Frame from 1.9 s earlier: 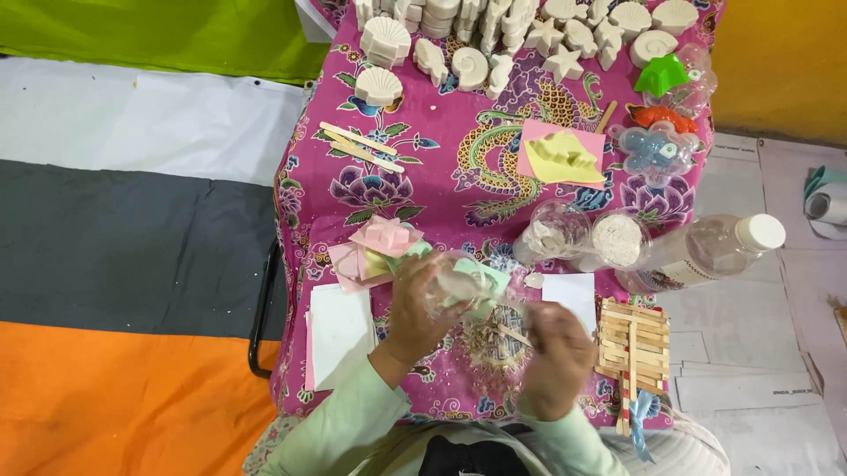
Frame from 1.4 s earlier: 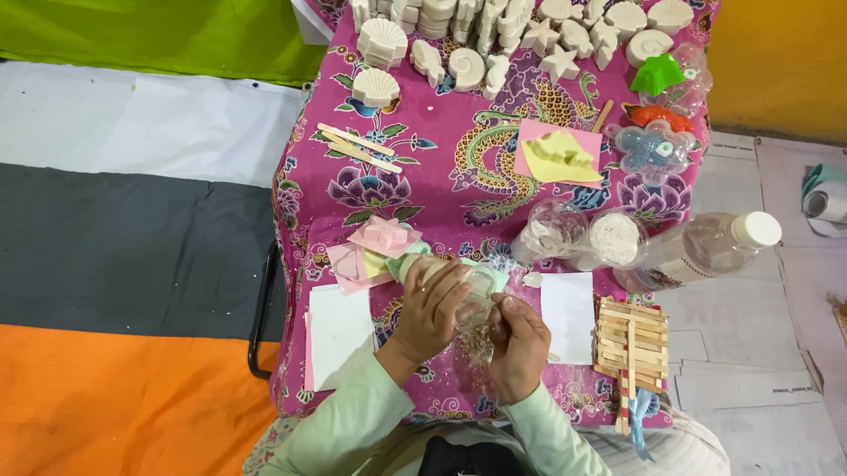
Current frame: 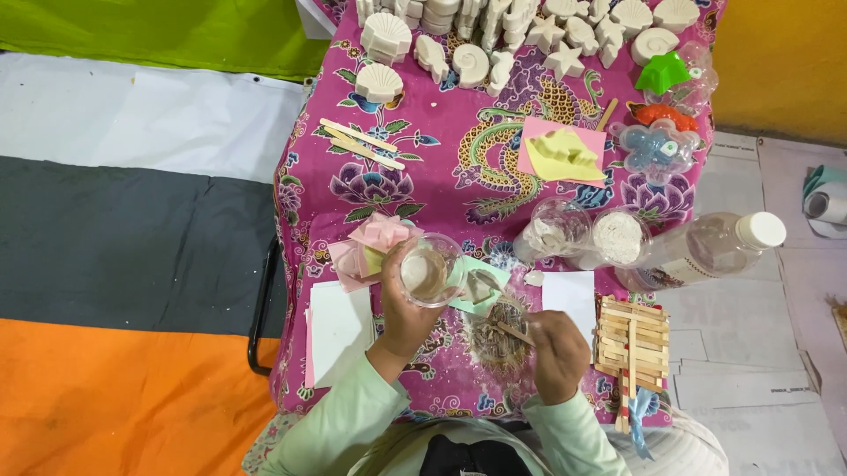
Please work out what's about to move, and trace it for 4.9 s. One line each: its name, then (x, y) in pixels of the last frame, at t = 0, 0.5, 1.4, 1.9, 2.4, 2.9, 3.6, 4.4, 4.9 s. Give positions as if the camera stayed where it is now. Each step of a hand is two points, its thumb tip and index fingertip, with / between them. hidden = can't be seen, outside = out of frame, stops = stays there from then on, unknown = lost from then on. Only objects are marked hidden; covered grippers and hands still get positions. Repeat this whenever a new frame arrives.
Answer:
clear plastic cup of plaster mix: (429, 270) (431, 273) (459, 290) (429, 272) (430, 271) (437, 270) (447, 273) (440, 263) (429, 262)
clear plastic spoon: (507, 301) (525, 292) (502, 304) (525, 293) (517, 297) (521, 294) (486, 290) (518, 284) (519, 293)
left hand: (458, 288)/(405, 244) (462, 291)/(414, 245) (487, 302)/(462, 278) (462, 290)/(416, 241) (460, 286)/(412, 241) (467, 294)/(421, 244) (470, 293)/(481, 283) (470, 283)/(426, 234) (462, 279)/(408, 235)
right hand: (536, 321)/(526, 318) (576, 307)/(566, 308) (520, 304)/(509, 299) (575, 307)/(562, 301) (553, 314)/(542, 313) (564, 308)/(555, 305) (504, 296)/(496, 290) (570, 298)/(560, 294) (560, 306)/(552, 300)

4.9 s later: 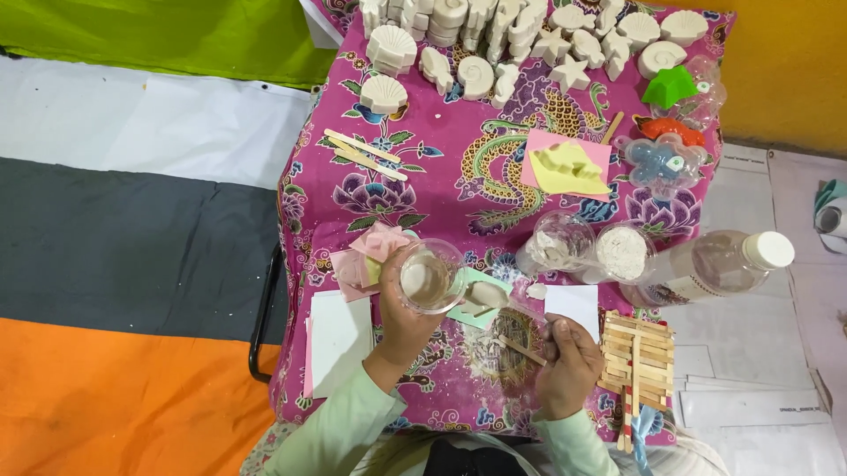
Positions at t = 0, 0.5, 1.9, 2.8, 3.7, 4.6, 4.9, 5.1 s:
clear plastic cup of plaster mix: (427, 276) (427, 278) (459, 297) (428, 282) (436, 287) (456, 294) (448, 288) (429, 289)
clear plastic spoon: (519, 308) (516, 309) (501, 310) (526, 311) (542, 305) (495, 311) (514, 303) (538, 304)
left hand: (460, 294)/(407, 249) (460, 297)/(410, 250) (484, 311)/(455, 283) (461, 303)/(410, 255) (462, 308)/(418, 263) (473, 304)/(471, 293) (473, 309)/(434, 270) (461, 311)/(410, 265)
right hand: (560, 322)/(552, 316) (556, 321)/(546, 316) (527, 314)/(514, 306) (568, 325)/(558, 321) (592, 326)/(579, 324) (517, 314)/(506, 309) (562, 319)/(550, 318) (593, 320)/(582, 317)

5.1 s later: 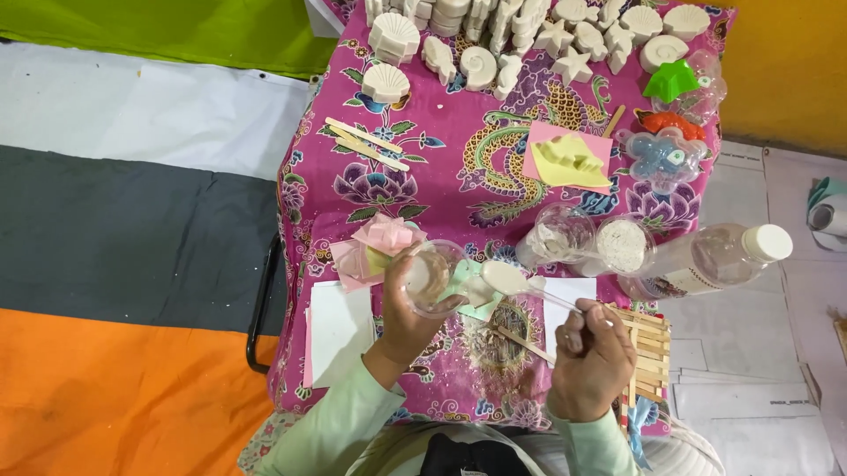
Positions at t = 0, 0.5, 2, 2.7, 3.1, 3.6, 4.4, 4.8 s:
clear plastic cup of plaster mix: (431, 278) (424, 276) (445, 280) (427, 273) (412, 274) (412, 274) (445, 283) (445, 280)
clear plastic spoon: (540, 294) (519, 301) (489, 297) (540, 297) (514, 303) (503, 307) (483, 312) (491, 300)
left hand: (463, 300)/(413, 254) (452, 293)/(397, 256) (476, 302)/(482, 294) (460, 294)/(408, 245) (442, 290)/(383, 248) (445, 291)/(386, 247) (484, 305)/(467, 286) (483, 301)/(487, 296)
right hand: (594, 310)/(584, 307) (561, 318)/(552, 312) (503, 303)/(494, 295) (593, 317)/(582, 312) (556, 314)/(547, 308) (531, 330)/(524, 324) (496, 326)/(494, 318) (507, 303)/(500, 298)

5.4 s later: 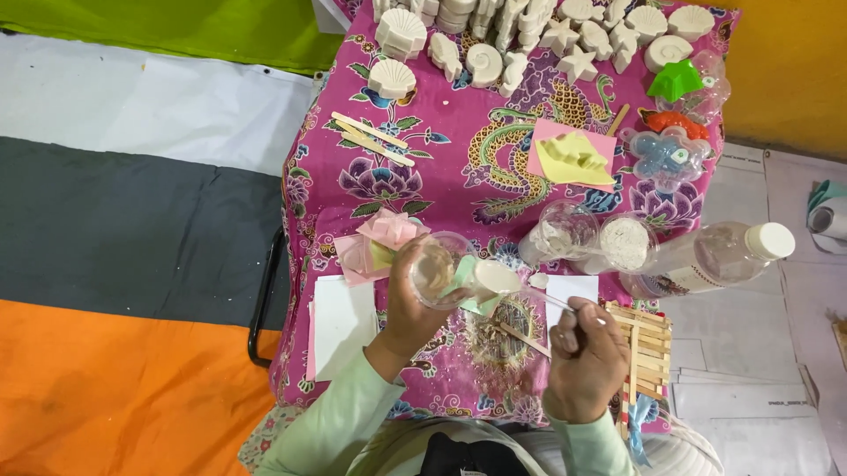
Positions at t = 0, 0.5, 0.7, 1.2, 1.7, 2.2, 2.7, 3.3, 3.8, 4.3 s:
clear plastic cup of plaster mix: (441, 270) (419, 270) (417, 270) (424, 270) (451, 275) (455, 265) (456, 266) (406, 261) (404, 260) (432, 268)
clear plastic spoon: (533, 292) (517, 301) (510, 301) (516, 296) (493, 311) (506, 287) (506, 284) (517, 298) (497, 313) (540, 285)
left hand: (470, 293)/(423, 240) (449, 285)/(393, 243) (448, 285)/(392, 242) (452, 286)/(401, 242) (483, 298)/(463, 278) (490, 295)/(512, 286) (481, 285)/(441, 240) (442, 278)/(375, 233) (438, 276)/(374, 233) (461, 297)/(413, 240)
right hand: (587, 309)/(575, 306) (556, 315)/(549, 307) (540, 320)/(532, 313) (557, 315)/(546, 311) (506, 322)/(503, 316) (517, 292)/(506, 286) (555, 301)/(542, 297) (557, 313)/(549, 308) (519, 336)/(513, 329) (596, 302)/(585, 300)

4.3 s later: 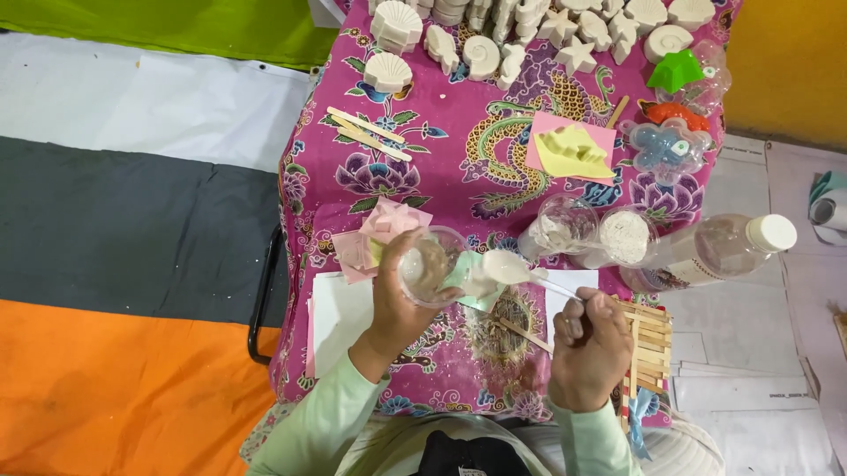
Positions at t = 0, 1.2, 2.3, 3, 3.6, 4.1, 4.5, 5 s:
clear plastic cup of plaster mix: (430, 266) (461, 272) (404, 262) (404, 262) (452, 277) (468, 266) (481, 270) (473, 271)
clear plastic spoon: (540, 282) (494, 298) (527, 296) (510, 297) (460, 309) (485, 291) (500, 282) (513, 274)
left hand: (460, 294)/(411, 237) (500, 297)/(499, 283) (443, 281)/(374, 237) (441, 280)/(377, 235) (469, 303)/(449, 284) (494, 295)/(474, 287) (499, 291)/(499, 272) (497, 285)/(502, 258)
right hand: (596, 298)/(586, 296) (511, 300)/(502, 294) (583, 318)/(575, 316) (549, 317)/(538, 316) (479, 318)/(464, 325) (501, 299)/(495, 300) (493, 317)/(483, 310) (559, 280)/(542, 281)

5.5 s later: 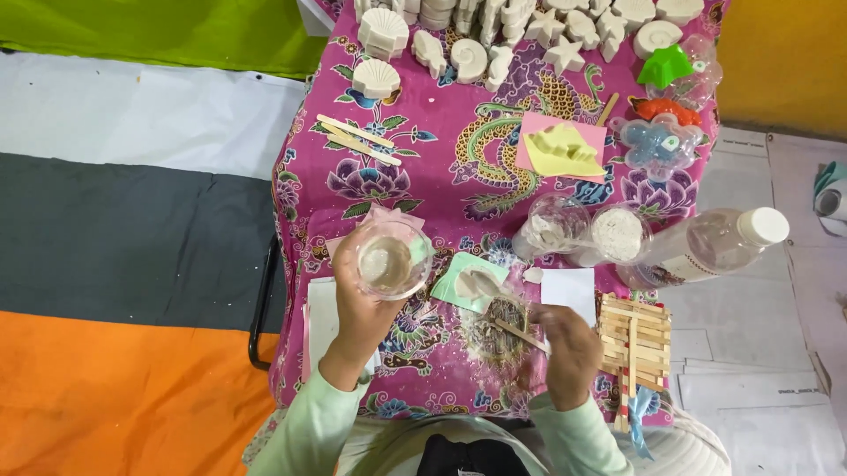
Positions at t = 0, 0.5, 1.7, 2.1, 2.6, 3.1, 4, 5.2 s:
clear plastic cup of plaster mix: (389, 260) (386, 262) (393, 262) (394, 264) (396, 265) (400, 268) (451, 288) (456, 274)
clear plastic spoon: (506, 297) (504, 296) (549, 295) (544, 298) (550, 302) (569, 309) (465, 314) (499, 270)
left hand: (419, 280)/(363, 231) (416, 281)/(359, 233) (424, 286)/(365, 232) (426, 287)/(366, 235) (427, 290)/(365, 234) (433, 295)/(372, 238) (475, 325)/(457, 303) (496, 316)/(499, 260)
right hand: (547, 315)/(535, 312) (548, 312)/(535, 305) (566, 326)/(560, 320) (547, 326)/(546, 320) (562, 329)/(562, 322) (595, 332)/(585, 330) (483, 341)/(470, 336) (530, 271)/(512, 271)

